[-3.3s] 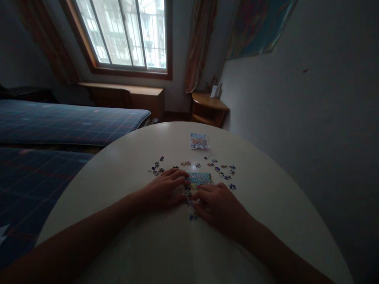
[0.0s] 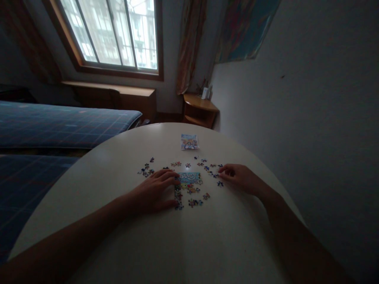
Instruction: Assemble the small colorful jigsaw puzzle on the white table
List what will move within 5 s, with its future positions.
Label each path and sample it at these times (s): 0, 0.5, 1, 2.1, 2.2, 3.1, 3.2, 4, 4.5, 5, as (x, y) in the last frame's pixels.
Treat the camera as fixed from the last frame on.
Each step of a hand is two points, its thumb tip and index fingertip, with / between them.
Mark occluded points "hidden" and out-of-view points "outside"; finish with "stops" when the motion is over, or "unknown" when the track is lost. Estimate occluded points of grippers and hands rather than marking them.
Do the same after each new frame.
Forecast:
dark corner puzzle piece: (216, 176) (217, 177) (215, 178) (192, 201) (182, 216) (180, 219) (180, 219) (180, 219) (180, 221) (180, 225)
deep blue puzzle piece: (207, 168) (207, 168) (207, 168) (207, 168) (207, 168) (207, 168) (208, 168) (220, 196) (192, 218) (191, 220)
left hand: (176, 203)/(181, 184) (176, 201)/(182, 183) (174, 195)/(182, 182) (174, 199)/(182, 183) (174, 202)/(182, 183) (178, 218)/(182, 183) (178, 219)/(183, 183) (177, 218)/(183, 183) (177, 221)/(183, 182) (176, 223)/(184, 182)
right hand: (220, 175)/(219, 175) (220, 177)/(218, 178) (215, 178)/(218, 179) (196, 201)/(195, 202) (187, 215)/(186, 217) (209, 168)/(208, 165) (207, 168)/(207, 166) (224, 199)/(218, 197) (201, 222)/(192, 228) (200, 220)/(196, 220)

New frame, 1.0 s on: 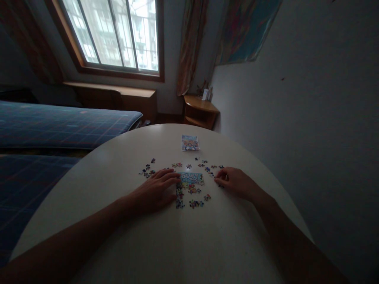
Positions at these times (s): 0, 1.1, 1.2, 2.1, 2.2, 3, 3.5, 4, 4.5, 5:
dark corner puzzle piece: (216, 179) (192, 202) (183, 217) (181, 220) (181, 220) (181, 220) (181, 222) (180, 226) stops
deep blue puzzle piece: (207, 170) (207, 170) (207, 170) (208, 169) (208, 169) (220, 198) (192, 219) (192, 221) (182, 212) (181, 211)
left hand: (175, 196)/(182, 183) (175, 200)/(182, 184) (175, 203)/(183, 184) (178, 219)/(183, 184) (178, 220)/(183, 184) (178, 219)/(183, 184) (177, 222)/(183, 183) (176, 224)/(185, 183) stops
right hand: (216, 179)/(218, 180) (196, 202)/(195, 203) (188, 217)/(186, 218) (209, 169)/(208, 166) (208, 170)/(207, 167) (224, 200)/(219, 198) (201, 223)/(193, 229) (200, 222)/(196, 221) (187, 215)/(185, 211) (185, 213)/(183, 209)

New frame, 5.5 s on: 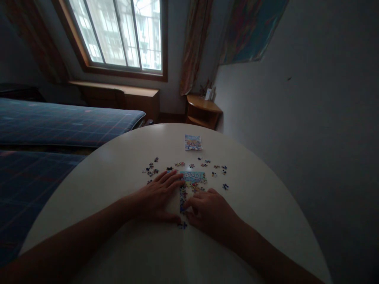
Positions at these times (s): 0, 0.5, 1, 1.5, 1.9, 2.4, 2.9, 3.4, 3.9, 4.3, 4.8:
dark corner puzzle piece: (183, 226) (184, 221) stops
left hand: (179, 224)/(187, 184) (182, 219)/(186, 184) (182, 216)/(187, 184) unknown
right hand: (189, 214)/(185, 211) (189, 214)/(188, 215) (187, 216)/(188, 215) (187, 219)/(186, 217) (188, 217)/(188, 215) (187, 218)/(191, 221) (191, 219)/(192, 222) (191, 223)/(193, 226) (190, 220)/(184, 217) (191, 219)/(184, 213) (192, 216)/(184, 208)

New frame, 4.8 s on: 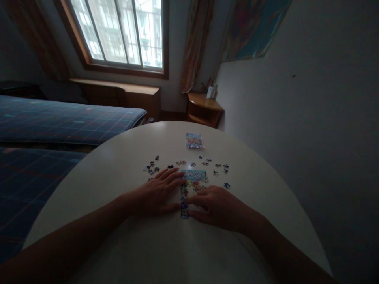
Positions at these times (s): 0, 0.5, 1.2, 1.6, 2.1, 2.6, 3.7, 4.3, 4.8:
left hand: (180, 208)/(188, 182) (181, 208)/(188, 183) (179, 189)/(187, 185) (181, 186)/(185, 183) (182, 186)/(185, 183) (182, 186)/(182, 187) (183, 183)/(190, 181) (183, 185)/(190, 181) (162, 173)/(162, 163)
right hand: (193, 214)/(184, 206) (192, 210)/(184, 201) (191, 205)/(186, 198) (191, 204)/(185, 197) (216, 175)/(213, 168) (221, 169)/(221, 157) (224, 164)/(228, 155) (224, 164)/(226, 156) (222, 166)/(222, 162)

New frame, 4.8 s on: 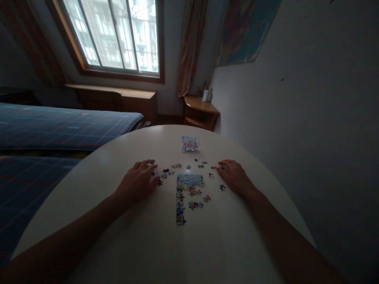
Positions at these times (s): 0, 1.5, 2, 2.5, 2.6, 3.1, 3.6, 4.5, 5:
dark multicolored puzzle piece: (153, 162) hidden (160, 179) (178, 188) (180, 189) (200, 191) (207, 216) (209, 219) (207, 220)
left hand: (157, 177)/(157, 167) (157, 177)/(158, 175) (159, 180)/(159, 179) (174, 184)/(175, 186) (176, 186)/(178, 187) (189, 211)/(197, 197) (181, 220)/(196, 207) (190, 257)/(213, 226) (191, 268)/(213, 231)
right hand: (218, 168)/(218, 164) (219, 168)/(218, 164) (219, 168)/(218, 164) (211, 168)/(211, 173) (197, 181)/(197, 182) (203, 195)/(197, 193) (209, 224)/(208, 216) (216, 195)/(216, 196) (223, 189)/(221, 186)

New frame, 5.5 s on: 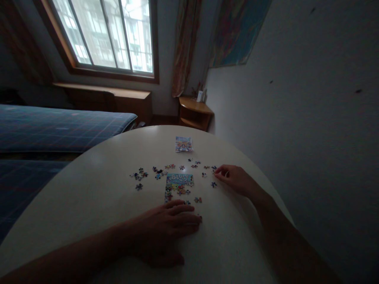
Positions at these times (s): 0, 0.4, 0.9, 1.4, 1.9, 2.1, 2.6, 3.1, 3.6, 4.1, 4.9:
dark speckled puzzle piece: (139, 177) (139, 177) (139, 177) (139, 177) (139, 177) (139, 177) (139, 177) (139, 177) (138, 177) (138, 181) (177, 189)
left hand: (184, 267)/(205, 231) (184, 267)/(205, 231) (183, 267)/(205, 230) (183, 268)/(205, 230) (177, 205)/(185, 199) (162, 178)/(166, 174) (140, 161)/(143, 162) (134, 165)/(137, 166) (137, 177)/(140, 177) (138, 179)/(138, 180) (176, 191)/(178, 189)
right hand: (216, 174)/(215, 175) (215, 166)/(211, 165) (219, 163)/(216, 162) (215, 165)/(214, 165) (210, 166)/(208, 166) (210, 167)/(208, 166) (211, 167)/(209, 166) (211, 167)/(209, 166) (211, 167)/(209, 166) (210, 168)/(209, 166) (183, 189)/(180, 188)

